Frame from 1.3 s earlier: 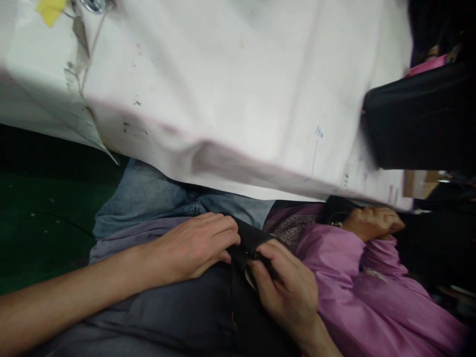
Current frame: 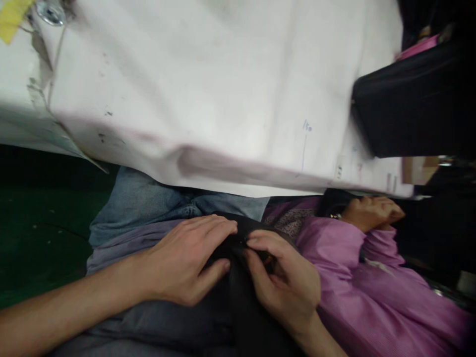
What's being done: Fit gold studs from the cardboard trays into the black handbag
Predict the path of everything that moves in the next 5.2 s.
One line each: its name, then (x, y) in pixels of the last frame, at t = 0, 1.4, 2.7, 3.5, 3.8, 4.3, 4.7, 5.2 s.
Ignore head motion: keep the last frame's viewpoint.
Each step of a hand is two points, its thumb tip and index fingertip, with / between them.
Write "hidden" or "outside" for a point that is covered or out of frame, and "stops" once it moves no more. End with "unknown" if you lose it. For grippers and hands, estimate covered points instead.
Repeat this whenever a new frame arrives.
black handbag with beige lining: (257, 305) (271, 304) (259, 323) (269, 319) (269, 318) (266, 326) (272, 330) (278, 320)
left hand: (224, 264)/(240, 234) (225, 240)/(230, 235) (205, 256)/(224, 255) (211, 248)/(201, 256) (202, 249)/(199, 260) (199, 257)/(201, 262) (208, 257)/(206, 260) (215, 253)/(212, 255)
right hand: (251, 250)/(251, 245) (233, 236)/(221, 223) (220, 252)/(210, 241) (224, 246)/(219, 236) (226, 253)/(221, 240) (225, 265)/(210, 250) (226, 261)/(210, 246) (228, 252)/(213, 234)

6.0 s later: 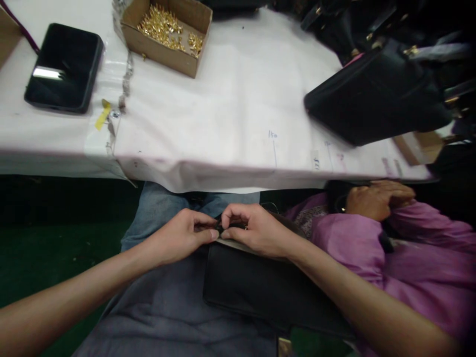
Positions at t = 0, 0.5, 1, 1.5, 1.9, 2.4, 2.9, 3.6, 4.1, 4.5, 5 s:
black handbag with beige lining: (268, 281) (265, 279) (264, 282) (260, 289) (258, 295) (257, 294) (256, 294) (255, 294) (257, 297) (257, 295) (256, 293)
left hand: (221, 236)/(225, 239) (222, 231)/(223, 241) (224, 229)/(223, 238) (221, 225)/(216, 237) (222, 233)/(222, 239) (217, 234)/(222, 238) (214, 236)/(219, 240) (216, 234)/(226, 228) (216, 237)/(223, 231) (218, 232)/(228, 223) (219, 231)/(230, 229)
right hand: (224, 235)/(226, 230) (225, 236)/(224, 227) (221, 230)/(222, 229) (221, 227)/(217, 225) (222, 227)/(219, 225) (223, 233)/(215, 223) (223, 235)/(219, 224) (221, 236)/(217, 225) (222, 239)/(217, 229) (222, 233)/(217, 225) (220, 233)/(216, 229)

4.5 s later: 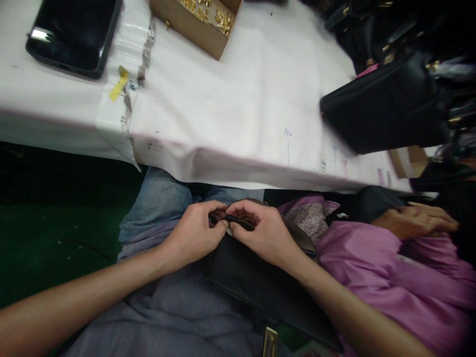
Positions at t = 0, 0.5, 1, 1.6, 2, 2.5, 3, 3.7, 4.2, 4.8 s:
left hand: (226, 223)/(237, 215) (228, 223)/(238, 221) (226, 224)/(232, 235) (226, 227)/(233, 229) (226, 228)/(231, 230) (222, 227)/(233, 219) (226, 225)/(235, 216) (224, 227)/(233, 218) (222, 224)/(231, 219) (220, 226)/(227, 229)

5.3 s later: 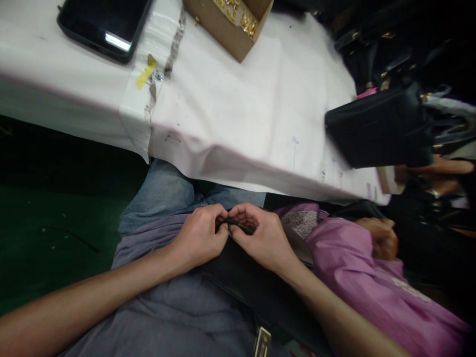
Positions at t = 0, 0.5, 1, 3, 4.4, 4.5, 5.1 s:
black handbag with beige lining: (263, 288) (263, 291) (264, 292) (315, 223) (270, 269) (253, 247) (253, 248)
right hand: (233, 226)/(230, 218) (233, 229)/(229, 220) (233, 231)/(227, 221) (375, 224)/(323, 208) unknown

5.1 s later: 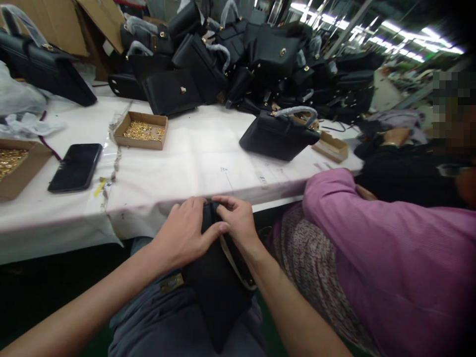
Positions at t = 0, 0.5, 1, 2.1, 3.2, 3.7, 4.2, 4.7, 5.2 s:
black handbag with beige lining: (217, 273) (212, 277) (217, 308) (220, 302) (209, 309) (223, 331) (201, 300) (206, 295) (207, 293)
left hand: (228, 228)/(210, 204) (205, 221)/(206, 201) (199, 238)/(205, 231) (220, 244)/(199, 214) (191, 268)/(206, 241) (203, 276)/(211, 276) (188, 239)/(184, 257) (191, 239)/(188, 255) (197, 241)/(197, 256)
right hand: (216, 207)/(211, 198) (211, 213)/(204, 201) (205, 235)/(196, 220) (214, 225)/(211, 216) (204, 268)/(198, 246) (207, 272)/(201, 248) (189, 243)/(190, 233) (197, 241)/(197, 233) (202, 249)/(200, 233)

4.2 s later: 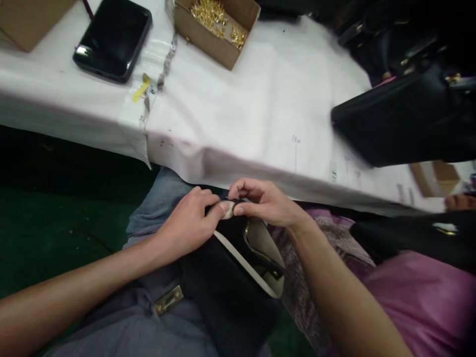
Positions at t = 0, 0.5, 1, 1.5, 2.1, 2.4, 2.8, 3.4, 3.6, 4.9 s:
black handbag with beige lining: (234, 278) (239, 274) (241, 274) (236, 272) (237, 273) (237, 273) stops
left hand: (230, 204)/(219, 221) (229, 204)/(222, 220) (236, 210)/(232, 225) (238, 211)/(236, 221) (238, 210)/(235, 221) (238, 211)/(236, 222) (237, 211)/(234, 224) (235, 217)/(231, 226) (235, 217)/(239, 221) (230, 220)/(232, 227)
right hand: (236, 212)/(235, 199) (244, 213)/(238, 201) (248, 225)/(240, 202) (241, 227)/(247, 208) (245, 221)/(247, 206) (243, 219)/(243, 208) (243, 218)/(244, 208) (244, 218)/(245, 204) (243, 216)/(245, 206) (247, 214)/(239, 225)

